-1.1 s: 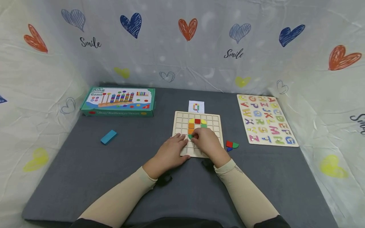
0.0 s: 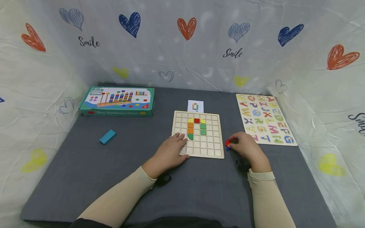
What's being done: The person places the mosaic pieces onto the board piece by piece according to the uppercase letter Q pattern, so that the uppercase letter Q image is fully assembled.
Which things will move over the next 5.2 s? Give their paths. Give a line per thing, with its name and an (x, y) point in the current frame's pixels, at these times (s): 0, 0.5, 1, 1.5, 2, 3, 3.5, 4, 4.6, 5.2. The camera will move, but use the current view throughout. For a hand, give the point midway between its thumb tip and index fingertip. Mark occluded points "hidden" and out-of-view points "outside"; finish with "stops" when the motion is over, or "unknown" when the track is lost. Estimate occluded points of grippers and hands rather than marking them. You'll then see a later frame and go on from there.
red square mosaic tile: (228, 143) (227, 143) (214, 131) (196, 130) (197, 136) stops
green quarter-circle mosaic tile: (234, 145) (234, 145) (234, 145) (234, 145) (234, 145) (234, 145) (234, 146) (234, 146) (232, 147) (217, 134)
right hand: (227, 144) (227, 144) (216, 131) (196, 130) (197, 134) (196, 138) (216, 126) (230, 147) (232, 147) (217, 133)

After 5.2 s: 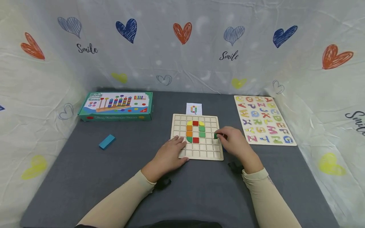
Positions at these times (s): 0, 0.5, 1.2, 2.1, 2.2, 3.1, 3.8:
green quarter-circle mosaic tile: (216, 136) (203, 140) stops
small dark blue mosaic tile: hidden hidden hidden (226, 150) (225, 148) (228, 146) (202, 145)
right hand: (215, 135) (201, 139) (201, 141) (224, 147) (223, 148) (227, 148) (200, 148)

